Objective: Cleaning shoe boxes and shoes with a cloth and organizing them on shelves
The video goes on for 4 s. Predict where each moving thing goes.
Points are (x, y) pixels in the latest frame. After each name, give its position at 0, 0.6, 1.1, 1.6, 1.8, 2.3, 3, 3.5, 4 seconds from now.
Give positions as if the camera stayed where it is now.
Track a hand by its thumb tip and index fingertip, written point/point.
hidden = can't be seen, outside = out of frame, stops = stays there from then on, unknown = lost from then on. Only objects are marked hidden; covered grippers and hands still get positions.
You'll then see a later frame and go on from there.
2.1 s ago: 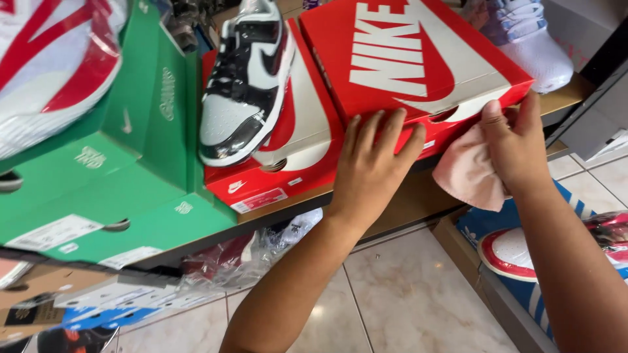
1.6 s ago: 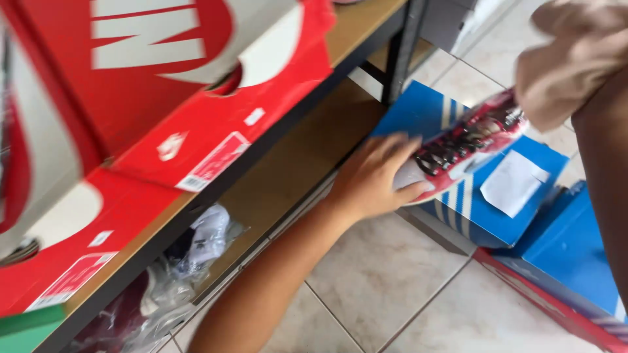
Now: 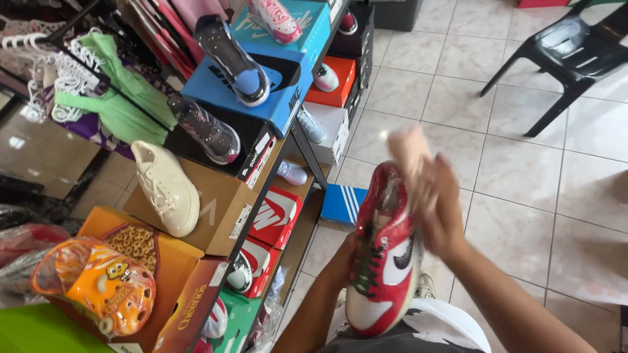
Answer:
pale pink cloth: (412, 162) (394, 204) (402, 251) (379, 146) (377, 141) (350, 238) (391, 217) (338, 217) (381, 199)
red and white Nike sneaker with black laces: (384, 250) (357, 217) (371, 220) (391, 237) (381, 239) (366, 200) (344, 239) (368, 207) (350, 249)
left hand: (355, 233)/(375, 236) (347, 216)/(345, 188) (356, 233)/(353, 197) (373, 254)/(359, 213) (356, 252)/(352, 216) (353, 248)/(339, 219) (335, 254)/(328, 218) (359, 258)/(351, 236) (330, 262)/(329, 219)
right hand: (430, 190)/(416, 175) (394, 247)/(392, 212) (399, 305)/(388, 288) (394, 148)/(378, 132) (410, 152)/(382, 136) (358, 278)/(349, 262) (388, 260)/(391, 222) (367, 250)/(353, 236) (404, 252)/(396, 222)

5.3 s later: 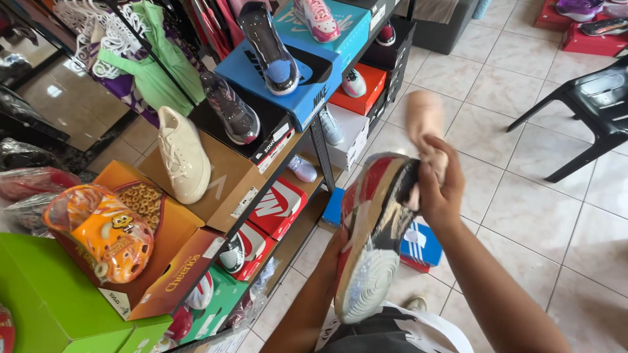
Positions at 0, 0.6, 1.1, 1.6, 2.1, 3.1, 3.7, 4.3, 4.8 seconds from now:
pale pink cloth: (426, 132) (437, 159) (384, 232) (323, 186) (307, 198) (315, 187) (346, 176) (363, 170) (368, 204)
red and white Nike sneaker with black laces: (373, 235) (398, 226) (354, 230) (302, 191) (284, 190) (266, 203) stops
left hand: (346, 231)/(365, 219) (387, 237)/(367, 210) (363, 240)/(329, 225) (317, 204)/(301, 197) (292, 193)/(280, 187) (290, 205)/(284, 195) (328, 172)/(324, 169) (342, 184)/(341, 180) (345, 197)/(340, 193)
right hand: (421, 177)/(435, 143) (426, 198)/(427, 174) (377, 235)/(372, 223) (328, 201)/(326, 184) (312, 217)/(306, 201) (321, 202)/(317, 189) (347, 180)/(347, 171) (362, 175)/(364, 164) (369, 215)/(365, 201)

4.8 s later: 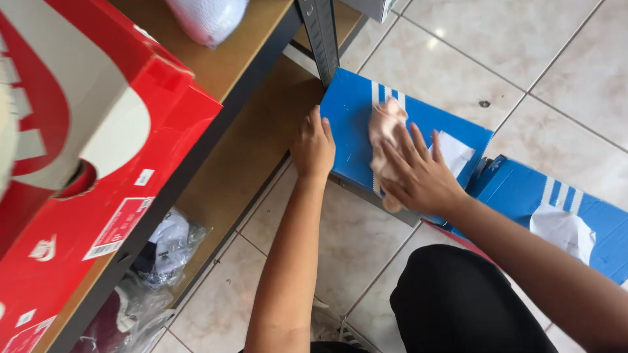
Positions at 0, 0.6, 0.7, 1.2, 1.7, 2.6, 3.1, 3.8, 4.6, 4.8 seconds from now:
pale pink cloth: (387, 147) (387, 88) (369, 91) (445, 118) (429, 117) (332, 135) (336, 134) (308, 141) (357, 194) (334, 179)
blue Adidas shoe box: (402, 142) (402, 142) (402, 142) (402, 142) (402, 142) (402, 142) (402, 142) (402, 142) (363, 150) (348, 148)
left hand: (327, 120)/(316, 107) (318, 123)/(317, 118) (318, 121)/(317, 116) (328, 115)/(315, 112) (332, 117)/(319, 112) (311, 113)/(293, 95) (338, 110)/(325, 100) (297, 152)/(295, 138) (348, 197)/(340, 184) (326, 184)/(322, 172)
right hand: (384, 178)/(381, 138) (378, 95)/(389, 76) (369, 91)/(378, 80) (412, 114)/(429, 113) (407, 112)/(417, 116) (330, 170)/(318, 146) (374, 108)/(390, 77) (365, 109)/(384, 83) (368, 116)/(389, 97) (361, 118)/(379, 110)

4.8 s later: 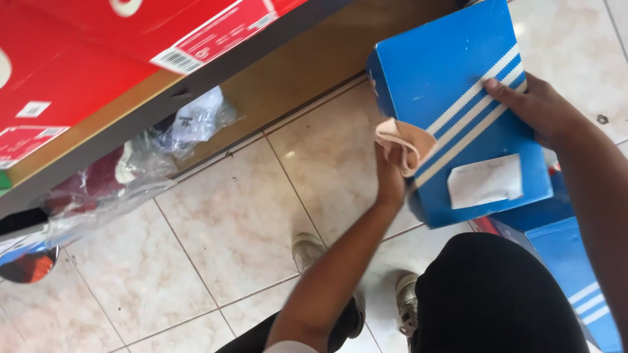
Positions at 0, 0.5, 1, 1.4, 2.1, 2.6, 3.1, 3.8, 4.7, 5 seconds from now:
pale pink cloth: (404, 143) (257, 185) (315, 216) (313, 233) (274, 224) (305, 180) (313, 163) (499, 109) (365, 148) (381, 115)
blue Adidas shoe box: (456, 113) (300, 165) (319, 167) (329, 172) (333, 175) (284, 206) stops
left hand: (394, 146)/(392, 129) (255, 180)/(268, 181) (304, 216)/(305, 206) (296, 236)/(302, 221) (291, 230)/(283, 218) (299, 193)/(292, 172) (268, 174)/(248, 159) (309, 193)/(299, 175) (380, 185)/(366, 163) (380, 188)/(365, 167)
right hand: (486, 80)/(503, 80) (315, 149)/(347, 134) (330, 158)/(357, 154) (356, 161)/(376, 154) (354, 175)/(369, 175) (350, 182)/(354, 144) (309, 188)/(289, 171) (513, 93)/(524, 98) (370, 161)/(357, 131) (349, 90)/(361, 96)

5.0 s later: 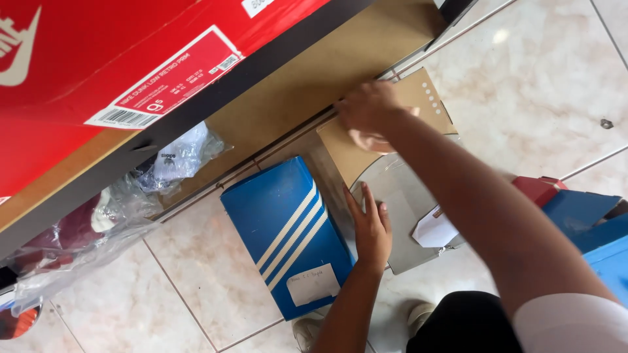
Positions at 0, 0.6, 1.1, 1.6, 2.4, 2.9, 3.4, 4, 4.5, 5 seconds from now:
pale pink cloth: (375, 132) (357, 128) (386, 131) (361, 135) (453, 173) (480, 179) (466, 146) (498, 259) (462, 265) (481, 314)
tan and gray shoe box: (402, 176) (402, 176) (402, 176) (402, 176) (410, 168) (426, 177) (435, 194) (442, 194) (443, 191) (428, 185)
left hand: (381, 207)/(365, 187) (376, 211)/(360, 192) (377, 212)/(361, 192) (372, 212)/(357, 193) (376, 204)/(349, 187) (397, 202)/(407, 181) (399, 183)/(396, 157) (405, 180)/(400, 154) (408, 174)/(393, 149) (400, 171)/(384, 147)
right hand: (341, 111)/(354, 115) (373, 105)/(366, 78) (381, 116)/(394, 83) (362, 142)/(368, 114) (461, 151)/(457, 167) (496, 176)/(496, 184) (476, 155)/(458, 152) (520, 250)/(503, 245) (480, 254)/(466, 250) (477, 295)/(458, 291)

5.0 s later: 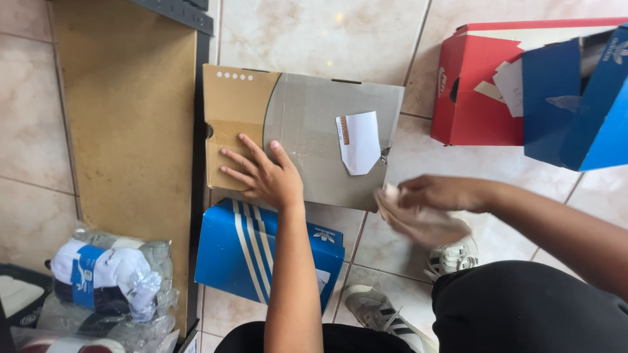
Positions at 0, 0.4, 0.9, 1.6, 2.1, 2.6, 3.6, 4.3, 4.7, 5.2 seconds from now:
pale pink cloth: (420, 218) (290, 121) (251, 187) (270, 178) (376, 216) (222, 290) (151, 227) (206, 271) (164, 230) (188, 196)
tan and gray shoe box: (300, 139) (278, 144) (299, 126) (308, 120) (303, 121) (245, 212) (232, 219) (221, 217) (230, 214) (222, 215)
left hand: (274, 144)/(242, 135) (341, 177)/(286, 138) (259, 186)/(248, 177) (274, 180)/(270, 167) (348, 210)/(352, 201) (202, 312)/(195, 275) (170, 285)/(150, 272) (167, 286)/(153, 272) (174, 282)/(158, 270) (164, 286)/(145, 275)
right hand: (404, 205)/(393, 210) (315, 164)/(301, 147) (292, 95)/(293, 55) (303, 90)/(309, 57) (299, 88)/(306, 51) (288, 255)/(228, 181) (177, 243)/(143, 244) (236, 284)/(210, 266) (185, 249)/(165, 215) (213, 218)/(175, 194)

